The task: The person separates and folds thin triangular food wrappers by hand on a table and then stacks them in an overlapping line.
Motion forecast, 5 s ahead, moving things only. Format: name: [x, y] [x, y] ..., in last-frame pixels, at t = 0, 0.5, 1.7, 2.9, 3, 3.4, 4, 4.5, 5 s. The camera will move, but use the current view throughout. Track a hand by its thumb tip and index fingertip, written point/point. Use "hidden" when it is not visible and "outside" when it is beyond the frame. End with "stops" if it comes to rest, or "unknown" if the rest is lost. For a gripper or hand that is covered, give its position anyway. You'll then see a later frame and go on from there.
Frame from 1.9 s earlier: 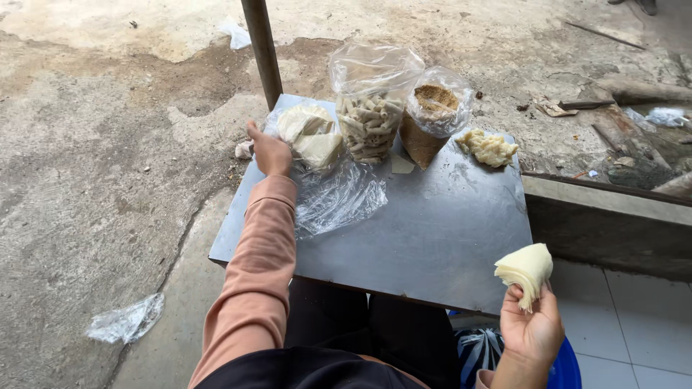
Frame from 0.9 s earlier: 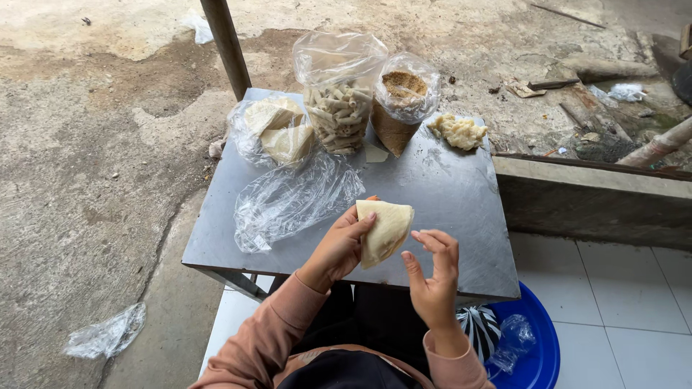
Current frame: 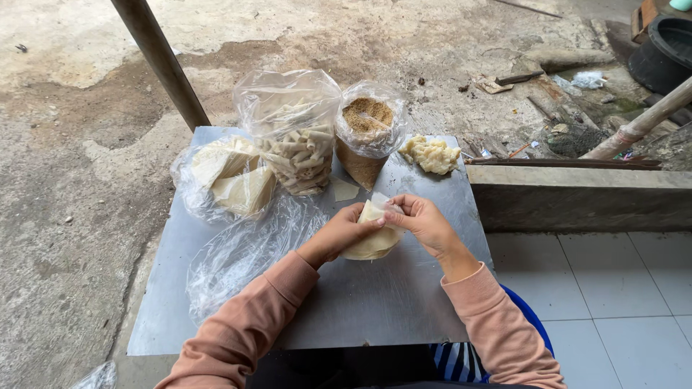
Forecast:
stack of triangular wrappers: [372, 236] [361, 241] stops
thin triangular wrapper: [383, 205] [407, 196] [407, 193] [411, 195] [411, 195] [411, 195] hidden hidden hidden
thin triangular wrapper: hidden hidden hidden [366, 226] [367, 229] [434, 182] [409, 196] stops
left hand: [382, 219]/[385, 214] [364, 227]/[371, 217] [363, 227]/[370, 219] [368, 237]/[369, 216] [368, 236]/[369, 217] [368, 235]/[372, 218] [368, 233]/[372, 219] [352, 215]/[370, 218] [359, 219]/[371, 220]
right hand: [396, 208]/[389, 204] [413, 199]/[413, 195] [411, 202]/[409, 198] [378, 233]/[376, 230] [376, 244]/[374, 234] [432, 185]/[431, 182] [413, 207]/[410, 206] [399, 212]/[402, 203] [379, 242]/[376, 239]

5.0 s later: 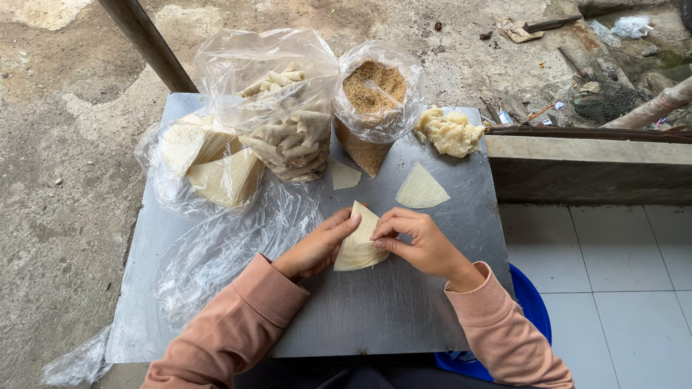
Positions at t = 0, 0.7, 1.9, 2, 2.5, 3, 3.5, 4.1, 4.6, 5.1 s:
thin triangular wrapper: hidden [375, 226] [414, 187] [415, 188] [416, 195] [416, 195] [416, 195] hidden hidden hidden
thin triangular wrapper: hidden hidden hidden hidden hidden [367, 227] [428, 186] [416, 190] [416, 189] [421, 185]
left hand: [356, 217]/[371, 211] [371, 248]/[374, 209] [370, 240]/[374, 208] [363, 226]/[373, 209] [345, 206]/[371, 211] [370, 244]/[371, 210] [370, 238]/[374, 212] [371, 238]/[374, 211] [370, 237]/[374, 211] [355, 211]/[372, 209]
right hand: [378, 245]/[375, 241] [392, 220]/[389, 217] [418, 207]/[416, 203] [415, 207]/[414, 197] [376, 250]/[373, 245] [380, 245]/[379, 241] [435, 188]/[432, 183] [429, 204]/[423, 201] [427, 210]/[421, 204] [401, 231]/[401, 213]

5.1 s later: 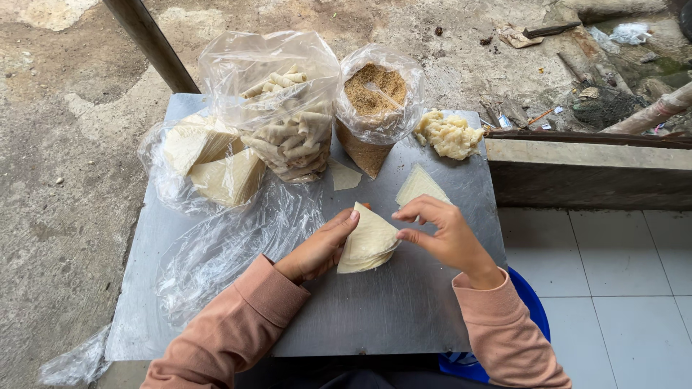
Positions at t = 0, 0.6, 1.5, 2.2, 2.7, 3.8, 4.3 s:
stack of triangular wrappers: [367, 241] [367, 240] [375, 219] [368, 247] [372, 242] [363, 237] [362, 235]
left hand: [354, 212]/[371, 211] [357, 218]/[371, 210] [368, 226]/[379, 211] [368, 232]/[376, 212] [360, 217]/[374, 214] [365, 234]/[372, 208] [356, 219]/[371, 206]
right hand: [400, 231]/[399, 214] [453, 207]/[458, 203] [300, 252]/[240, 263] [262, 179]/[248, 94] [544, 122]/[589, 80] [376, 236]/[374, 235] [375, 242]/[370, 233]

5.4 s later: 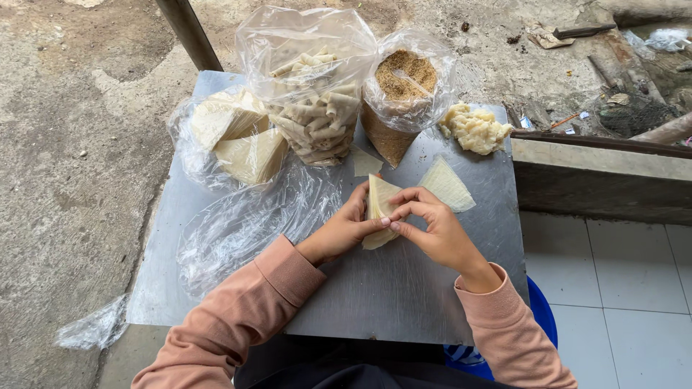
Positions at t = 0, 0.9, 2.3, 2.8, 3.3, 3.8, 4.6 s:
stack of triangular wrappers: [379, 212] [386, 211] [384, 213] [386, 216] [390, 217] [390, 221] [401, 224]
thin triangular wrapper: hidden [392, 199] [467, 166] [445, 181] stops
left hand: [389, 221]/[382, 178] [395, 225]/[382, 175] [385, 204]/[381, 179] [388, 207]/[384, 182] [374, 191]/[386, 182] [373, 195]/[385, 187] [405, 240]/[399, 187]
right hand: [394, 226]/[391, 221] [392, 218]/[390, 218] [481, 166]/[479, 164] [454, 202]/[448, 197] [439, 212]/[442, 200] [409, 242]/[413, 222] [409, 223]/[416, 203]

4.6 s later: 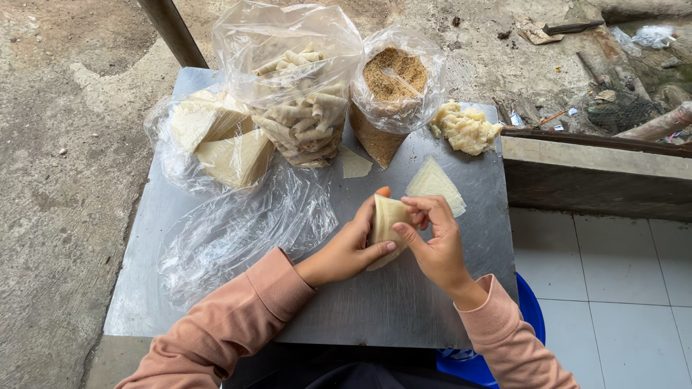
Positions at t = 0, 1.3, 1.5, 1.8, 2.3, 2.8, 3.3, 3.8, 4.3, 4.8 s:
stack of triangular wrappers: [388, 228] [374, 215] [373, 216] [375, 217] [376, 219] [382, 227] [382, 228] [371, 213] [372, 216] [385, 224]
thin triangular wrapper: hidden hidden hidden hidden hidden [389, 217] [398, 218] [431, 201] [430, 199] [432, 181]
left hand: [391, 244]/[386, 189] [358, 196]/[369, 178] [359, 196]/[369, 178] [360, 198]/[369, 180] [363, 201]/[371, 181] [379, 214]/[386, 190] [373, 210]/[382, 190] [357, 196]/[363, 175] [358, 199]/[364, 177] [376, 212]/[382, 186]
right hand: [395, 228]/[403, 207] [455, 192]/[454, 184] [435, 191]/[437, 185] [440, 188]/[443, 182] [441, 188]/[446, 182] [400, 216]/[406, 205] [418, 206]/[425, 201] [448, 192]/[449, 186] [445, 195]/[447, 192] [417, 208]/[423, 190]

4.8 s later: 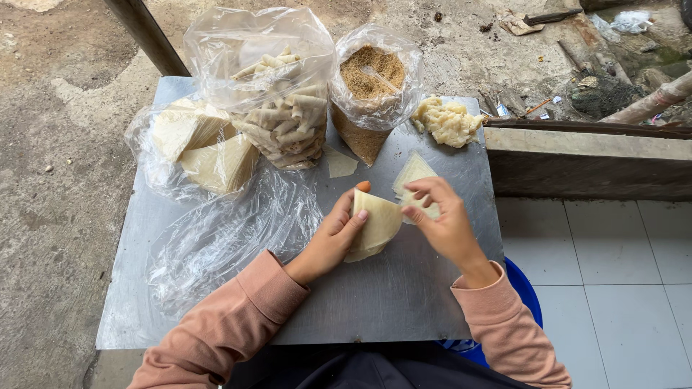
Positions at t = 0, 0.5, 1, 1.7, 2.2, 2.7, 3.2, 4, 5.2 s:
stack of triangular wrappers: [374, 224] [372, 230] [361, 213] [360, 214] [363, 215] [372, 228] [363, 222] [360, 217] [370, 239]
thin triangular wrapper: hidden [377, 221] [426, 195] [419, 200] [420, 199] [421, 178] hidden hidden hidden
thin triangular wrapper: hidden hidden hidden hidden hidden [378, 219] [432, 199] [420, 211] [422, 194]
left hand: [365, 212]/[369, 186] [369, 216]/[374, 189] [349, 198]/[351, 175] [347, 198]/[349, 175] [351, 200]/[352, 177] [368, 217]/[370, 188] [354, 205]/[354, 181] [351, 202]/[351, 178] [358, 233]/[367, 192]
right hand: [405, 207]/[409, 189] [390, 215]/[395, 211] [443, 182]/[447, 177] [433, 196]/[436, 193] [432, 197]/[436, 195] [390, 218]/[394, 208] [441, 195]/[439, 192] [435, 210]/[435, 207] [393, 242]/[387, 236]

